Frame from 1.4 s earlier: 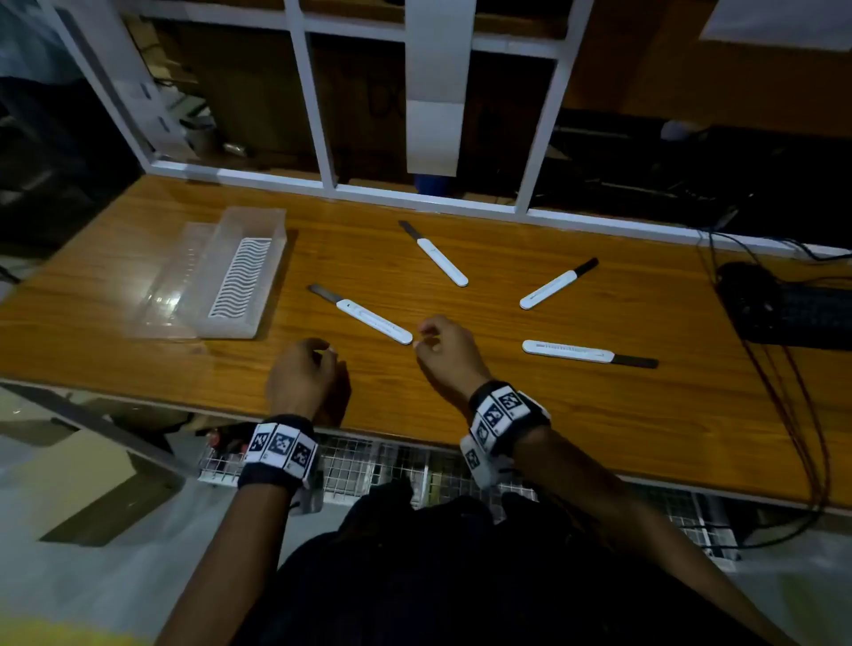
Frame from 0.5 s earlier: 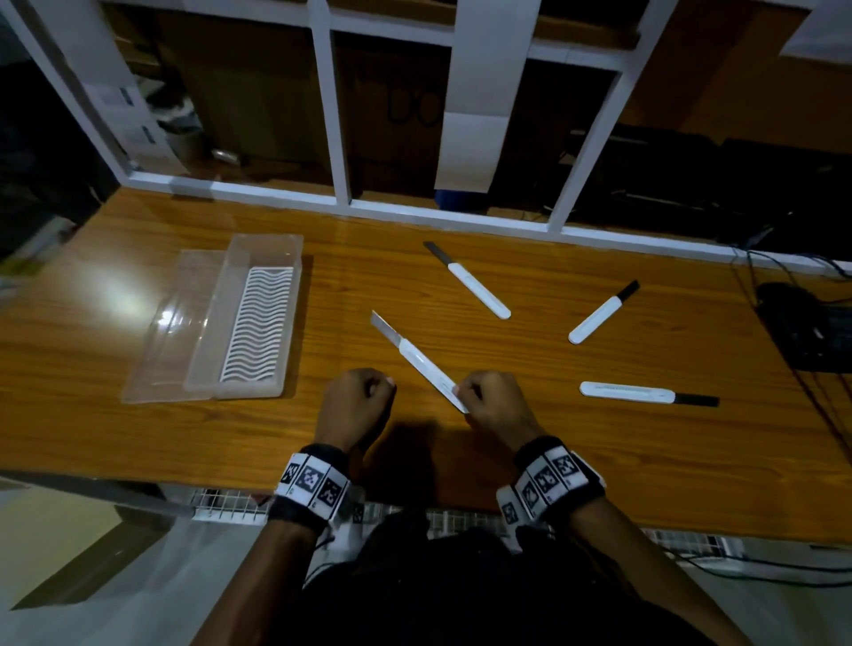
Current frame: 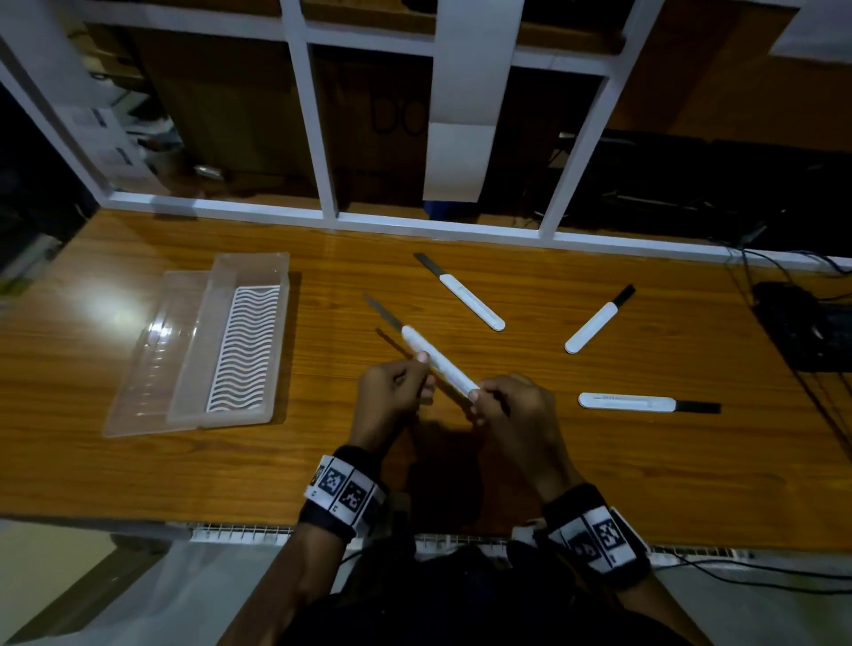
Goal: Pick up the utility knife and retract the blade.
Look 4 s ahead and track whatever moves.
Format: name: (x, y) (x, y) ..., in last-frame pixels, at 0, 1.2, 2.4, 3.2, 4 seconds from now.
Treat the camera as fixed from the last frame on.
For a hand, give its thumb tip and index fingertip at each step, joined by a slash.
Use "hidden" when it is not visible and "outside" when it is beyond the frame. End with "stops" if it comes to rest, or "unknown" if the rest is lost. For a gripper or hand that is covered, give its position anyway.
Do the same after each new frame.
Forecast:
white utility knife: (437, 361) (477, 364) (490, 386) (474, 373) (446, 377)
left hand: (427, 356)/(434, 387) (456, 339)/(447, 353) (467, 350)/(476, 355) (451, 330)/(456, 358) (423, 326)/(430, 339)
right hand: (476, 392)/(472, 401) (510, 393)/(499, 378) (495, 347)/(482, 422) (475, 355)/(454, 382) (450, 360)/(429, 393)

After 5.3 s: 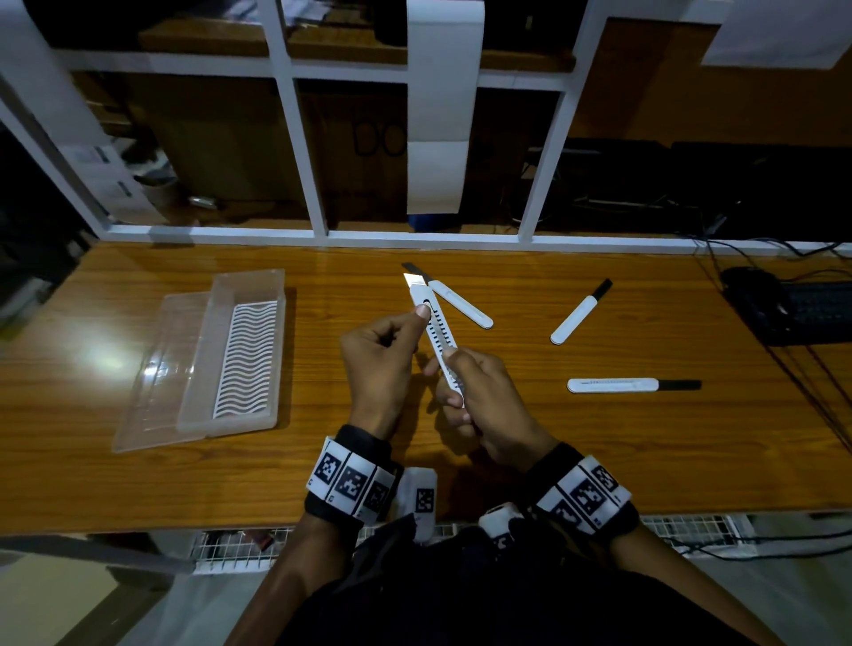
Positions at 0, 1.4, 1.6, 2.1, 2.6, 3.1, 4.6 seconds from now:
left hand: (419, 310)/(428, 321) (403, 304)/(417, 319) (404, 304)/(415, 313) (417, 306)/(427, 313) (416, 304)/(426, 315) (410, 300)/(422, 313) (410, 294)/(418, 303)
right hand: (448, 345)/(428, 371) (438, 356)/(413, 343) (438, 358)/(415, 336) (461, 350)/(438, 358) (462, 359)/(438, 341) (459, 365)/(435, 343) (475, 365)/(458, 349)

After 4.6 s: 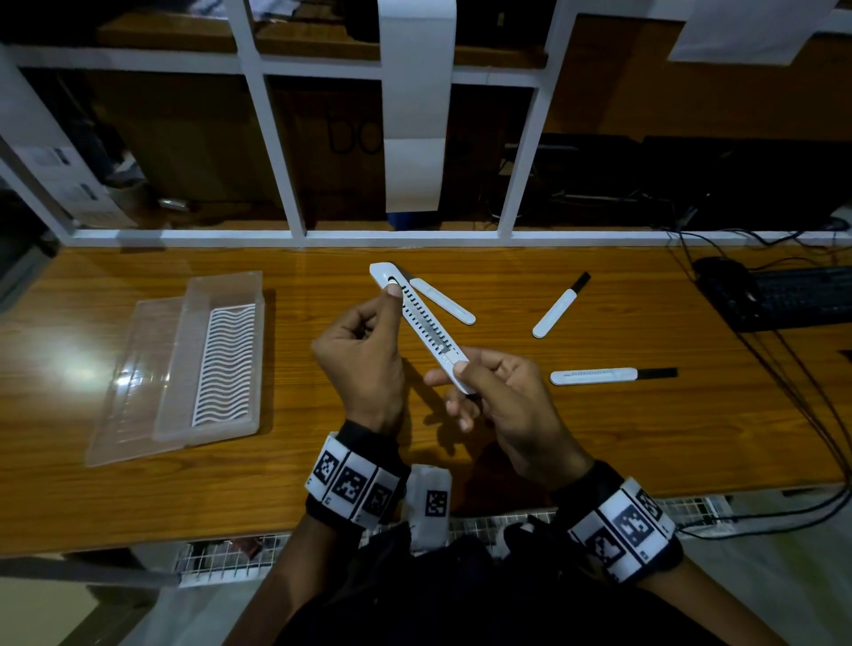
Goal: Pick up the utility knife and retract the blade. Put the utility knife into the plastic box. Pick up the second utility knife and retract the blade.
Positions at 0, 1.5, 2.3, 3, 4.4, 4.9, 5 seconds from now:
white utility knife: (422, 328) (438, 324) (337, 393) (206, 376) (206, 382) stops
left hand: (390, 292)/(398, 301) (404, 310)/(423, 315) (319, 364)/(318, 376) (146, 387)/(148, 389) (386, 448)/(386, 442) (490, 430)/(478, 438) (494, 422)/(483, 429)
right hand: (457, 361)/(440, 346) (463, 375)/(472, 337) (379, 420)/(361, 404) (206, 395)/(212, 391) (471, 427)/(464, 420) (578, 390)/(591, 369) (577, 381)/(590, 364)

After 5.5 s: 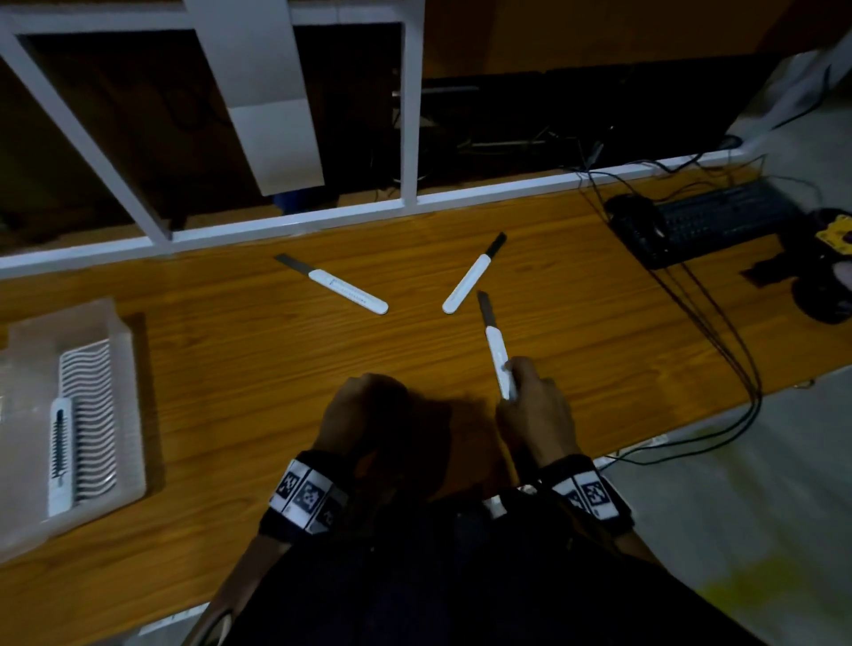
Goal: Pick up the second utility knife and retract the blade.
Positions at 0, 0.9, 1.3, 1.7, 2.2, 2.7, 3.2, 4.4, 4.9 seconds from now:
white utility knife: (499, 357) (489, 318) (481, 298) (475, 296) (484, 303) (489, 321) (476, 320) (468, 315) (474, 312)
left hand: (398, 397)/(401, 401) (482, 303)/(484, 315) (466, 283)/(471, 287) (459, 269)/(460, 277) (453, 271)/(452, 268) (469, 278)/(469, 282) (456, 278)/(459, 282) (441, 270)/(449, 273) (454, 277)/(463, 284)
right hand: (503, 402)/(507, 374) (521, 349)/(514, 334) (529, 323)/(508, 324) (508, 324)/(495, 306) (507, 313)/(490, 319) (498, 279)/(489, 346) (480, 278)/(477, 343) (471, 277)/(459, 332) (480, 294)/(476, 339)

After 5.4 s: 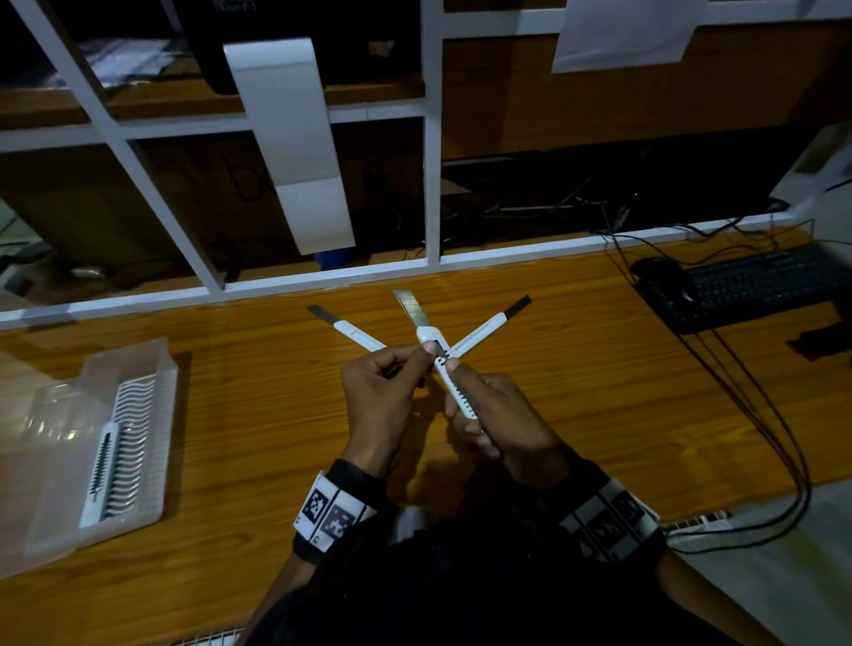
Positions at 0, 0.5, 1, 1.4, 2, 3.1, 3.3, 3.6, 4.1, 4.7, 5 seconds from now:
white utility knife: (451, 381) (449, 370) (449, 367) (442, 363) (425, 364) (433, 357) (433, 358) (435, 356) (417, 354) stops
left hand: (426, 347)/(431, 348) (427, 339)/(431, 339) (434, 342)/(436, 341) (426, 341)/(428, 339) (405, 335)/(405, 328) (419, 330)/(432, 337) (419, 328)/(433, 339) (419, 329)/(432, 338) (396, 324)/(414, 341) (401, 324)/(415, 333) (395, 323)/(406, 331)
right hand: (452, 354)/(449, 411) (454, 370)/(445, 401) (456, 357)/(435, 392) (452, 365)/(445, 402) (436, 372)/(416, 403) (441, 374)/(416, 380) (447, 378)/(420, 382) (449, 387)/(424, 388) (443, 380)/(410, 374) (448, 382)/(428, 386) (444, 384)/(421, 385)

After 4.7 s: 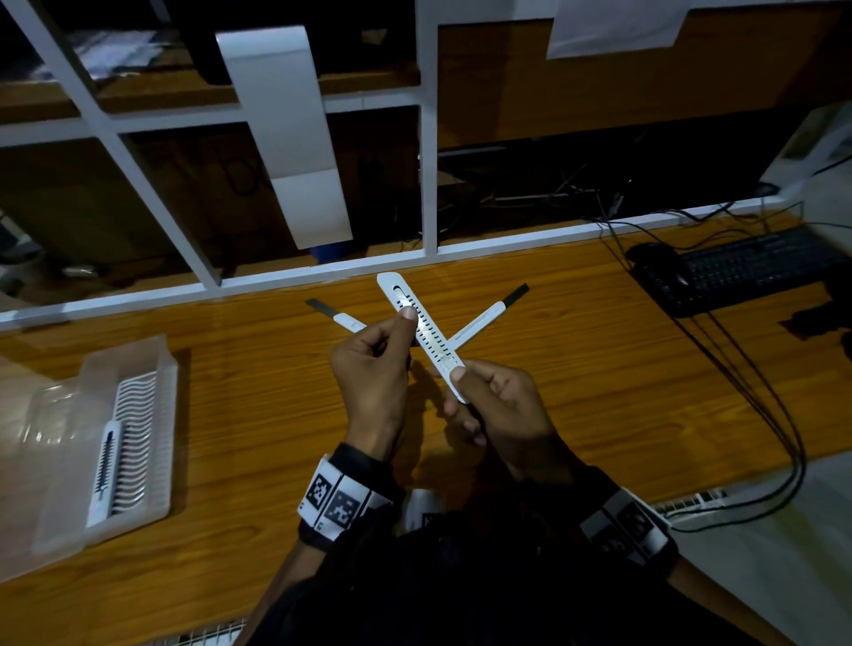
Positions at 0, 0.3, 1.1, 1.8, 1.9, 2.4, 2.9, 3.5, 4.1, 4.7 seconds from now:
white utility knife: (426, 337) (422, 338) (418, 337) (408, 374) (405, 373) (403, 364) (365, 374) (368, 360) (390, 356) (384, 354)
left hand: (407, 313)/(421, 321) (401, 312)/(412, 319) (400, 310)/(413, 317) (392, 348)/(403, 353) (388, 349)/(399, 352) (388, 347)/(403, 360) (343, 350)/(356, 356) (345, 338)/(358, 347) (370, 336)/(380, 341) (366, 334)/(376, 336)
right hand: (455, 368)/(435, 374) (452, 371)/(429, 372) (446, 373)/(426, 376) (420, 384)/(400, 415) (418, 387)/(394, 405) (419, 400)/(389, 394) (399, 408)/(380, 393) (410, 400)/(408, 381) (422, 396)/(412, 395) (417, 392)/(405, 397)

